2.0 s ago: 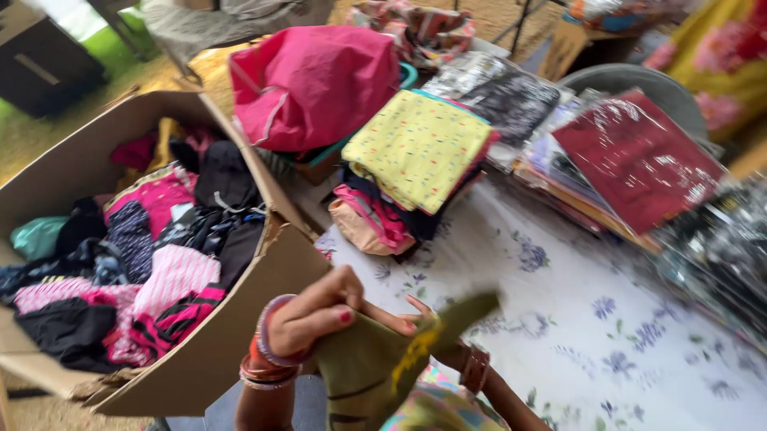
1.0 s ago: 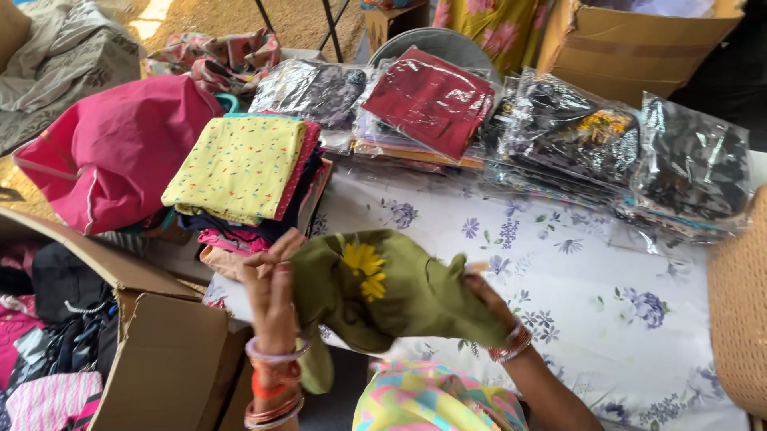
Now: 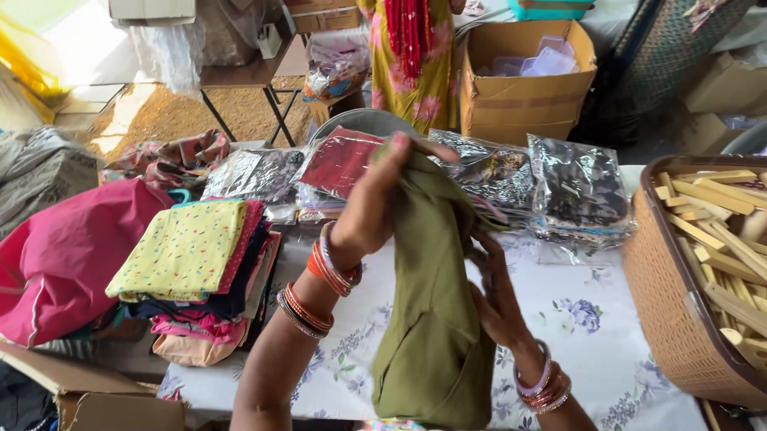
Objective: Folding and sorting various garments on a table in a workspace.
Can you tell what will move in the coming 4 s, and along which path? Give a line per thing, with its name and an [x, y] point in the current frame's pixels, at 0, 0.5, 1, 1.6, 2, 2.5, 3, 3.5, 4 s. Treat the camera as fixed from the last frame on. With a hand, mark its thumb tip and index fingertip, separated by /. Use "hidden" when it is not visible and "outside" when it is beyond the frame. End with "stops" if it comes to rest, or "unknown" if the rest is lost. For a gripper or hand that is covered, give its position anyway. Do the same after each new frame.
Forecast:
olive green T-shirt with yellow flower print: [434, 293] [439, 285] [525, 336] [447, 354] [438, 375] [442, 383] [440, 353] [432, 309] [431, 313]
left hand: [409, 141]/[448, 163] [403, 160]/[408, 214] [382, 254]/[376, 255] [465, 304]/[486, 286] [404, 306]/[416, 287] [368, 280]/[384, 268] [348, 245]/[358, 246] [361, 253]/[342, 238] [345, 376]/[320, 371]
right hand: [463, 283]/[474, 238] [497, 286]/[492, 270] [618, 279]/[625, 253] [501, 318]/[513, 294] [586, 375]/[590, 360] [673, 386]/[686, 361] [606, 289]/[608, 273] [525, 255]/[537, 236] [560, 372]/[582, 366]

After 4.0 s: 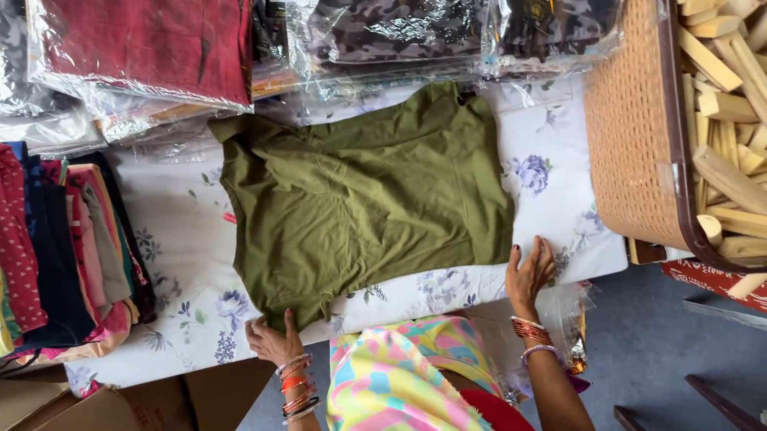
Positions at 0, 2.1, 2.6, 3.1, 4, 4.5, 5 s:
olive green T-shirt with yellow flower print: [366, 206] [371, 225] [376, 203] [377, 216] [377, 216] [379, 229] [360, 228]
right hand: [512, 247]/[535, 235] [502, 275]/[515, 261] [467, 274]/[479, 243] [450, 248]/[472, 218] [410, 193]/[413, 159] [473, 142]/[488, 111] [426, 168]/[437, 136]

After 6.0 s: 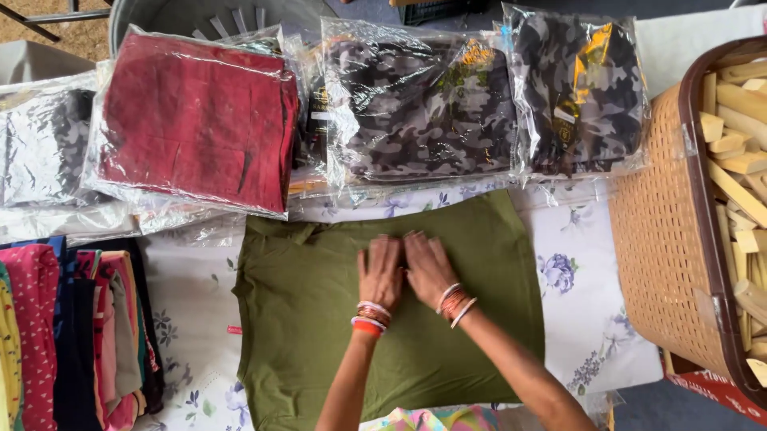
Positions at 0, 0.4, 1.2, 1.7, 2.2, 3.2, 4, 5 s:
left hand: [393, 265]/[382, 238] [325, 246]/[307, 223] [260, 363]/[234, 352] [267, 361]/[247, 372] [257, 364]/[248, 375] [372, 420]/[371, 410] [377, 362]/[371, 334] [406, 402]/[409, 369]
right hand: [416, 269]/[416, 235] [496, 230]/[516, 203] [506, 314]/[529, 288] [516, 315]/[539, 291] [517, 321]/[540, 297] [508, 398]/[508, 394] [415, 379]/[395, 361] [482, 426]/[456, 414]

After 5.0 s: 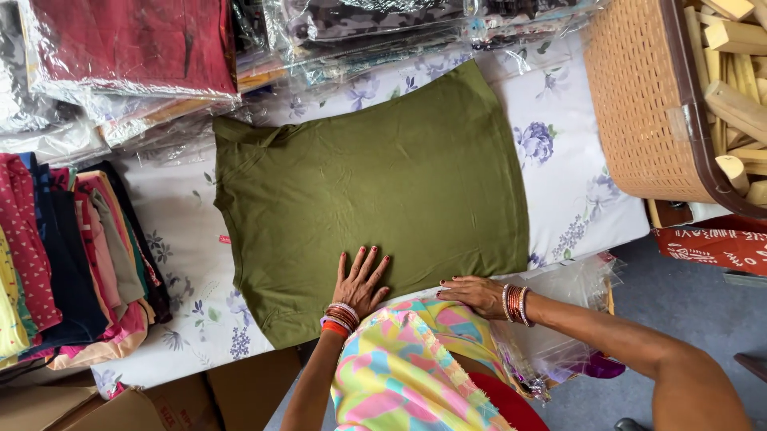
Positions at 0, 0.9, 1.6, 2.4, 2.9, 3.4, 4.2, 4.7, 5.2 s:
left hand: [387, 286]/[386, 255] [345, 288]/[314, 266] [289, 288]/[258, 277] [289, 188]/[262, 171] [367, 185]/[357, 156] [244, 182]/[216, 169] [249, 176]/[215, 163] [335, 213]/[312, 187] [267, 290]/[234, 284]
right hand: [462, 301]/[437, 293] [486, 263]/[512, 231] [472, 246]/[493, 213] [468, 127]/[488, 93] [398, 178]/[389, 144] [442, 105]/[455, 68] [460, 121]/[478, 88] [389, 194]/[400, 159] [484, 230]/[506, 201]

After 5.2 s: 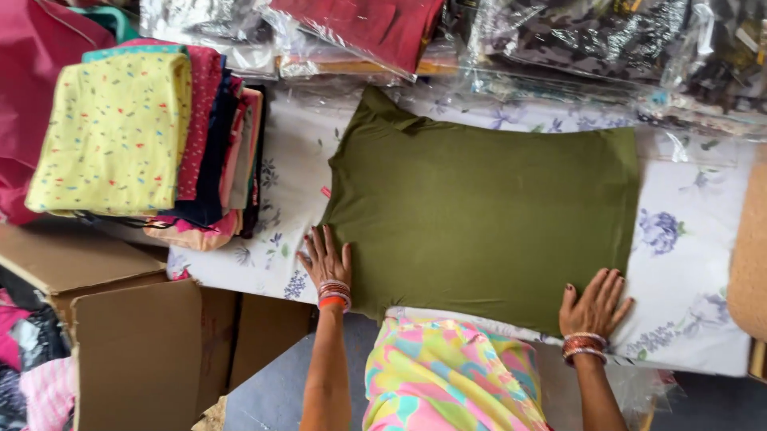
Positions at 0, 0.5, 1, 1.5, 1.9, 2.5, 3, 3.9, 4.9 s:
olive green T-shirt with yellow flower print: [479, 221] [479, 221] [479, 221] [467, 216] [469, 217] [473, 201] [470, 197] stops
left hand: [346, 244]/[323, 226] [338, 267]/[310, 256] [337, 288]/[314, 279] [330, 286]/[330, 282] [323, 270]/[316, 263] [327, 232]/[329, 226] [325, 189]/[319, 175] [336, 222]/[324, 218] [326, 234]/[317, 224]
right hand: [571, 286]/[607, 269] [555, 313]/[584, 289] [517, 329]/[536, 302] [551, 334]/[559, 320] [508, 325]/[523, 304] [586, 307]/[585, 297] [584, 248]/[598, 229] [600, 250]/[619, 251] [608, 274]/[627, 262]

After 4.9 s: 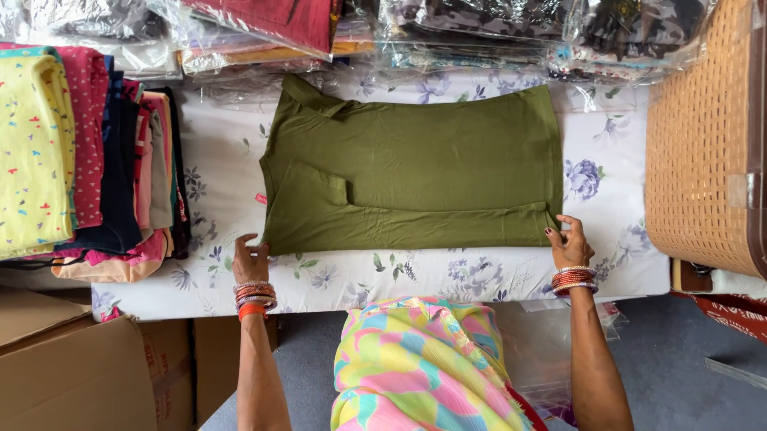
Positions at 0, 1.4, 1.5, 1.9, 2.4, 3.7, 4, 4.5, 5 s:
left hand: [266, 243]/[255, 235] [359, 241]/[337, 215] [319, 239]/[289, 221] [279, 240]/[252, 217] [319, 176]/[327, 165] [348, 240]/[340, 206] [354, 238]/[341, 206] [334, 215]/[308, 190] [350, 210]/[321, 185]
right hand: [547, 231]/[561, 218] [436, 235]/[453, 203] [462, 227]/[482, 198] [505, 221]/[534, 198] [504, 228]/[532, 205] [508, 224]/[535, 200] stops

